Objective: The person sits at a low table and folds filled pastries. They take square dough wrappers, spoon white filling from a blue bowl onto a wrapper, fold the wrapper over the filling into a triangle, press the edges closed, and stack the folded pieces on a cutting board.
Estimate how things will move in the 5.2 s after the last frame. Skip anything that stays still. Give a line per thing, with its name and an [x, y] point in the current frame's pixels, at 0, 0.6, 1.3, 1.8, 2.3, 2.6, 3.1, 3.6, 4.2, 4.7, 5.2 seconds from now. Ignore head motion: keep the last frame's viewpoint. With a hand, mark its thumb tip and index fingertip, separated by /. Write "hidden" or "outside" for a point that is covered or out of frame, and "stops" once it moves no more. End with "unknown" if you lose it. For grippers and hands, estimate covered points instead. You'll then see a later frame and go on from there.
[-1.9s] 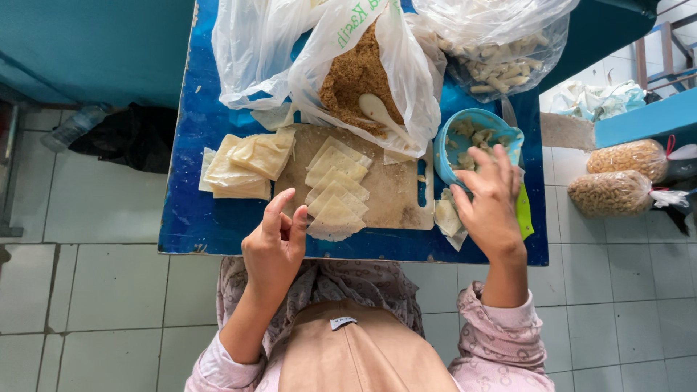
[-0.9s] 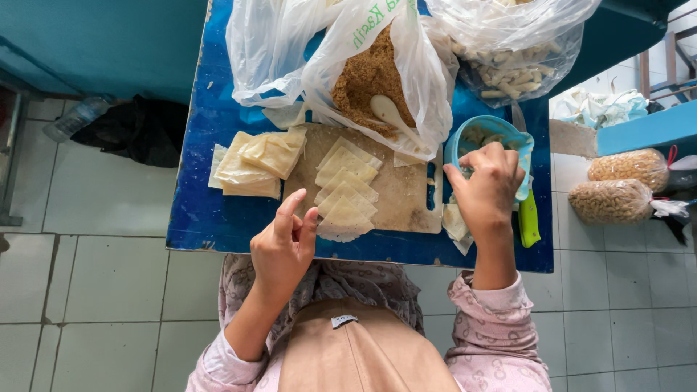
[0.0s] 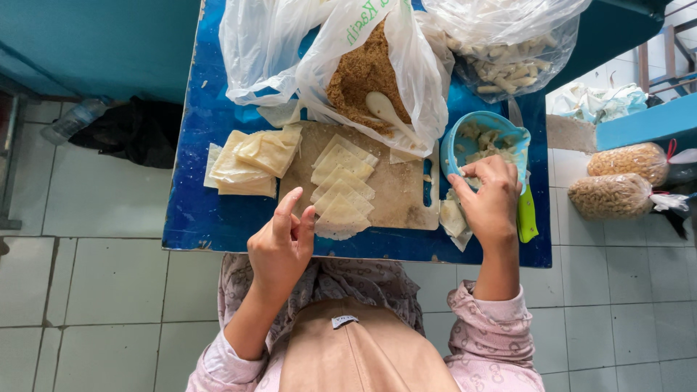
pale dough wrapper: [345, 156] [345, 156] [345, 156] [345, 156] [345, 156] [345, 156] [350, 149] [399, 188] [452, 214] [433, 201] [433, 201]
left hand: [310, 209]/[297, 189] [326, 220]/[328, 211] [332, 218]/[331, 210] [333, 219]/[330, 208] [335, 217]/[330, 204] [329, 194]/[328, 176] [323, 166]/[318, 147] [387, 184]/[383, 179] [440, 196]/[448, 174] [367, 186]/[364, 165] [317, 171]/[324, 151]
right hand: [451, 178]/[464, 174] [385, 212]/[350, 192] [387, 206]/[349, 185] [379, 198]/[334, 175] [379, 189]/[337, 166] [392, 174]/[355, 148] [399, 167]/[364, 134] [440, 195]/[414, 162] [478, 216]/[487, 180] [435, 193]/[410, 163] [379, 160]/[346, 130]

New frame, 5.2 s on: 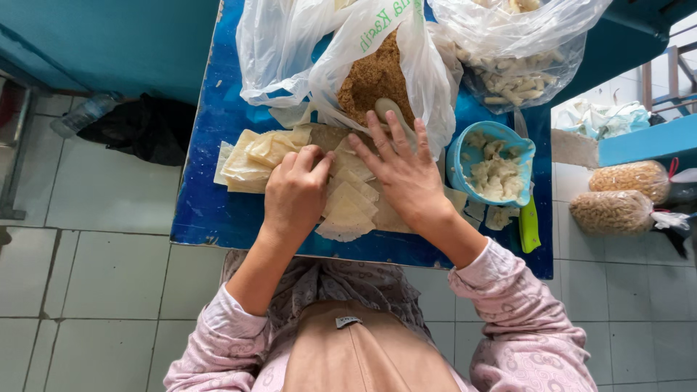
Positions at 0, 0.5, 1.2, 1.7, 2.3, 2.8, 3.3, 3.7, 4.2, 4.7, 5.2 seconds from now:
white plastic spoon: [390, 111] [395, 117] [404, 121] [397, 116] [422, 147] [379, 109] [417, 99] [417, 176] [402, 202] [391, 127] [385, 109]
pale dough wrapper: [352, 187] [352, 187] [352, 187] [352, 187] [401, 204] [380, 192] [406, 181] [388, 198] stops
left hand: [322, 174]/[331, 154] [327, 167]/[323, 157] [314, 217]/[308, 212] [325, 231]/[318, 226] [379, 199]/[369, 195] [356, 192]/[349, 191] [396, 179]/[398, 163] [367, 193]/[364, 166] [364, 192]/[358, 160] [380, 196]/[378, 163] [377, 203]/[378, 190]
right hand: [385, 165]/[353, 135] [411, 138]/[408, 99] [420, 124]/[432, 83] [422, 114]/[445, 79] [445, 151]/[474, 117] [395, 103]/[412, 65] [448, 100]/[477, 67] [450, 178]/[479, 143] [420, 221]/[429, 210] [424, 159]/[434, 129] [402, 198]/[420, 148]

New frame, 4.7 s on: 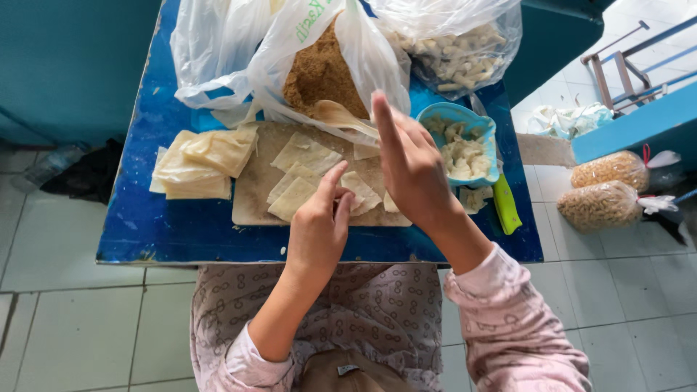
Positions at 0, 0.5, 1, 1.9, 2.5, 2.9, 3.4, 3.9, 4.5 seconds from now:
white plastic spoon: [345, 119] [337, 102] stops
pale dough wrapper: [360, 193] [356, 196] [354, 195] [353, 196] [347, 196] [343, 191] stops
left hand: [350, 199]/[343, 164] [348, 208]/[347, 194] [349, 208]/[346, 197] [348, 208]/[342, 205] [342, 215]/[342, 206] [348, 218]/[342, 206] [338, 190]/[329, 189] [336, 197]/[333, 193] [338, 197]/[332, 194]
right hand: [388, 152]/[389, 112] [375, 201]/[383, 142] [362, 198]/[387, 130] [368, 199]/[393, 146] [371, 210]/[367, 164] [358, 200]/[370, 143] [348, 194]/[357, 132] [345, 197]/[343, 145] [348, 200]/[351, 146]

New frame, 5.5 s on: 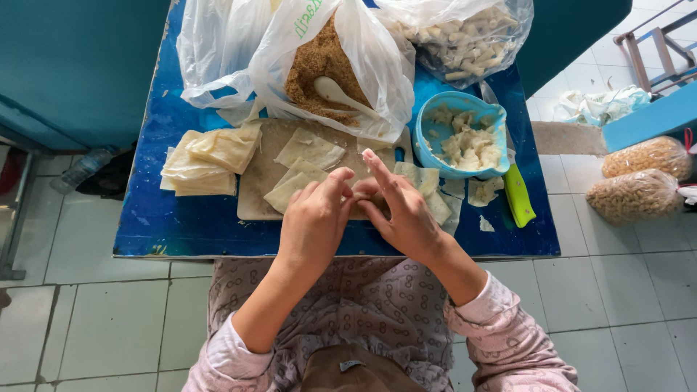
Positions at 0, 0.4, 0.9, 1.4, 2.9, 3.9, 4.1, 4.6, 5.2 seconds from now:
white plastic spoon: [341, 96] [341, 96] [341, 96] [341, 96] [341, 95] [353, 96] [370, 127] [369, 200] [322, 79]
pale dough wrapper: [355, 192] [364, 190] [351, 177] hidden hidden hidden hidden hidden hidden
pale dough wrapper: [294, 179] [294, 179] [294, 179] [294, 179] [294, 179] [294, 179] [338, 198] [349, 198] [352, 199]
left hand: [351, 200]/[350, 175] [345, 209]/[352, 184] [292, 183]/[284, 152] [286, 181]/[282, 171] [337, 201]/[330, 198] [335, 205]/[331, 189] [336, 204]/[330, 186] [339, 204]/[333, 182] [346, 202]/[338, 174]
right hand: [362, 202]/[368, 153] [367, 194]/[375, 153] [362, 180]/[359, 134] outside [373, 116]/[349, 74] [389, 87]/[419, 34] [414, 122]/[442, 70] [407, 219]/[421, 187] [374, 131]/[363, 88]

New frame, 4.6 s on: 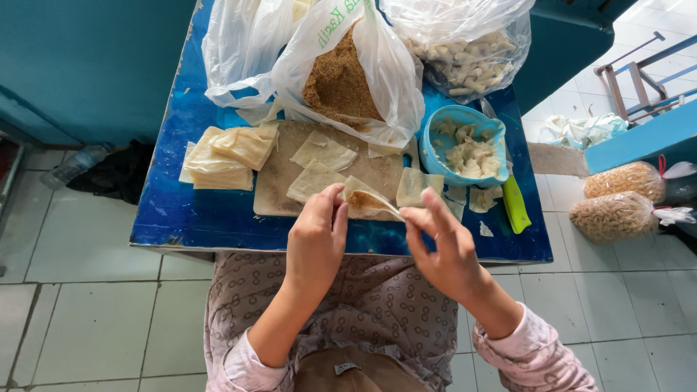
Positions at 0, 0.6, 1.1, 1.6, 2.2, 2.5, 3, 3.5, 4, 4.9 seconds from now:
white plastic spoon: [376, 203] [338, 86] stops
left hand: [344, 206]/[340, 185] [350, 205]/[345, 178] [355, 208]/[349, 203] [354, 210]/[346, 183] [350, 225]/[350, 209] [352, 211]/[350, 205] [350, 213]/[346, 207] [349, 194]/[341, 193] [334, 199]/[336, 189] [350, 224]/[359, 189]
right hand: [409, 224]/[426, 193] [381, 139]/[376, 97] [376, 195]/[381, 135] [362, 205]/[373, 136] [373, 216]/[380, 171] [364, 207]/[381, 151] [364, 208]/[373, 152] [362, 196]/[366, 141] [374, 212]/[362, 168] [378, 210]/[382, 176]

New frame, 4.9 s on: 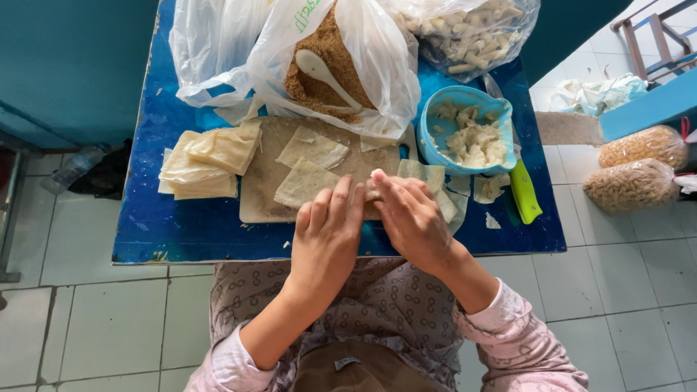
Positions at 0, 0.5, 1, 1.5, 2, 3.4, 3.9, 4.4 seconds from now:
white plastic spoon: [322, 74] [322, 74] [322, 74] [322, 74] [327, 69] [365, 143] [341, 198] [322, 77]
pale dough wrapper: [371, 192] [359, 181] hidden hidden hidden hidden hidden hidden
pale dough wrapper: [304, 184] [304, 184] [309, 184] [323, 189] [352, 188] [340, 189] stops
left hand: [348, 219]/[356, 182] [301, 184]/[287, 156] [296, 186]/[294, 172] [289, 179]/[292, 162] [326, 190]/[315, 189] [320, 198]/[310, 176] [317, 194]/[303, 165] [333, 196]/[327, 181]
right hand: [377, 203]/[377, 170] [371, 183]/[367, 142] outside [362, 192]/[325, 160] [344, 95]/[348, 77] [397, 133]/[392, 134] [378, 215]/[368, 202] [361, 170]/[359, 115]

